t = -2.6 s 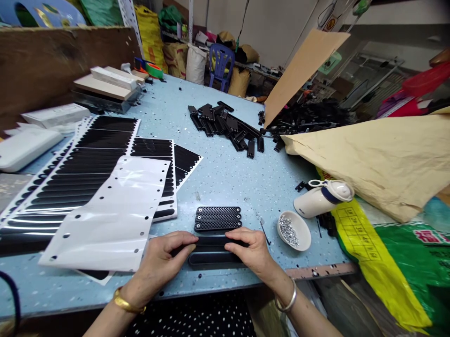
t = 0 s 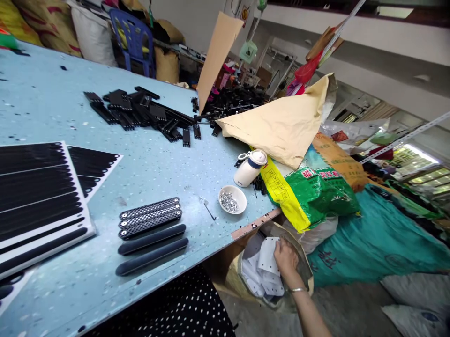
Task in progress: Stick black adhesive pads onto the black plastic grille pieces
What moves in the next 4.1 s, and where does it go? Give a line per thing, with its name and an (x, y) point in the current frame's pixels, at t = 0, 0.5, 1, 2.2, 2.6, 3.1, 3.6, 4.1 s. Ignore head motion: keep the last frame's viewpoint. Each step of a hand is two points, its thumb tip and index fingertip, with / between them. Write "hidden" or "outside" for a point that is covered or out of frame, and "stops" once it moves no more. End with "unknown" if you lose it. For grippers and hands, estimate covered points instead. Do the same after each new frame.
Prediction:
sheet of black adhesive pads: (39, 201) (30, 212) (14, 225) (7, 272) (8, 275) outside outside outside
black adhesive pad: hidden (31, 261) outside outside outside outside (114, 261) outside

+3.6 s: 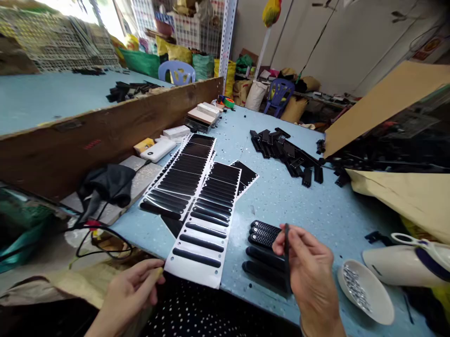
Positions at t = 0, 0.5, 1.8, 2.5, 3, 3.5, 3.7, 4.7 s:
black adhesive pad: (287, 257) (243, 289) (288, 241) (271, 242) stops
left hand: (164, 269)/(163, 264) (245, 277)/(238, 293) (253, 235)/(255, 231) (251, 240)/(256, 236) (252, 240)/(257, 238) (253, 239)/(257, 235) (253, 239)/(258, 239) (255, 237)/(259, 240)
right hand: (288, 232)/(285, 230) (245, 303)/(239, 283) (300, 251)/(295, 246) (286, 252)/(280, 246) (283, 251)/(277, 247) (280, 250)/(275, 245) (280, 249)/(275, 244) (282, 254)/(277, 241)

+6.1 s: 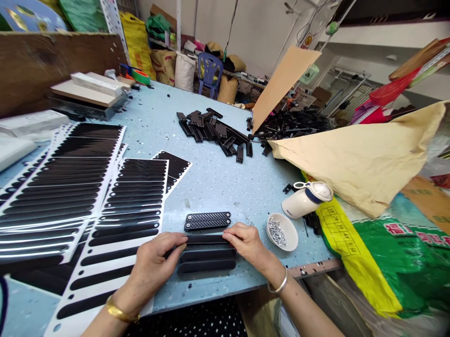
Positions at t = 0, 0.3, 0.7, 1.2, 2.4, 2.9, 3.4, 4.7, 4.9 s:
sheet of black adhesive pads: (125, 234) (125, 234) (125, 234) (110, 253) (119, 256) (126, 232) stops
black adhesive pad: (90, 303) (90, 303) (90, 303) outside (175, 242) (168, 321) (199, 264) (217, 224) (220, 227)
black adhesive pad: (103, 276) (103, 276) (103, 276) (86, 315) (98, 302) (98, 284) stops
left hand: (183, 243)/(189, 242) (183, 244)/(190, 243) (177, 248)/(185, 240) outside outside/(60, 333) unknown
right hand: (224, 234)/(221, 237) (216, 232)/(220, 239) (233, 235)/(232, 240) outside (165, 229)/(160, 237) outside/(163, 310) (226, 274)/(217, 266) (227, 224)/(223, 224) (228, 226)/(223, 226)

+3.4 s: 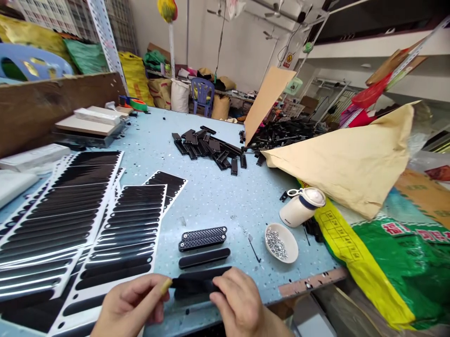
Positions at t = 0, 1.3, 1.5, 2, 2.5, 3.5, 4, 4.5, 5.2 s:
black plastic grille piece: (202, 242) (200, 245) (201, 248) (200, 251) (199, 251) (199, 251) (199, 251) (205, 248) (203, 250)
black adhesive pad: (195, 286) (214, 240) (217, 243) (202, 248) (199, 249) (199, 248) (199, 248) (205, 246) (203, 247)
right hand: (221, 294)/(212, 286) (223, 240)/(219, 241) (224, 242)/(220, 242) (218, 246)/(211, 244) (217, 246)/(210, 244) (213, 247)/(208, 245) (213, 248)/(208, 242) (226, 235)/(220, 233) (218, 231)/(222, 241)

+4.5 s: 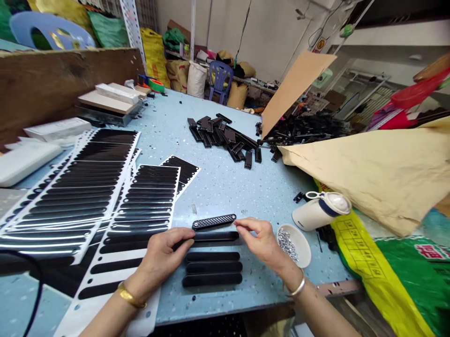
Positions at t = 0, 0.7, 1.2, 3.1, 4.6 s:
black adhesive pad: (105, 289) (105, 289) hidden (194, 289) (222, 223)
left hand: (191, 239)/(197, 237) (191, 239)/(197, 238) (109, 256)/(118, 245) unknown
right hand: (237, 229)/(231, 226) (229, 223)/(231, 234) unknown

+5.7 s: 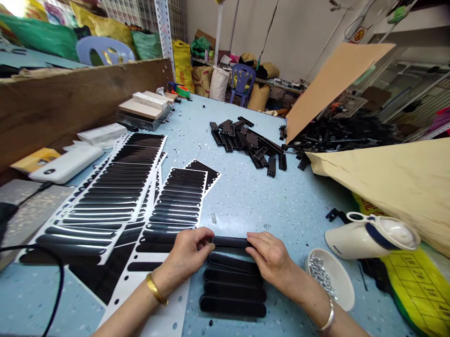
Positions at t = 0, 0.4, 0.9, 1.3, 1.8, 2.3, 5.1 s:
black plastic grille piece: (230, 244) (230, 246) (231, 244) (230, 244) (233, 245) (236, 245) (238, 250)
black adhesive pad: (230, 242) (230, 242) (231, 241) (231, 240) (233, 241) (237, 241) (238, 247)
right hand: (250, 247)/(242, 239) (249, 244)/(243, 242) (249, 244)/(243, 242) (246, 244)/(242, 240) (246, 245)/(243, 240) (258, 228)/(255, 234) (259, 256)/(264, 284)

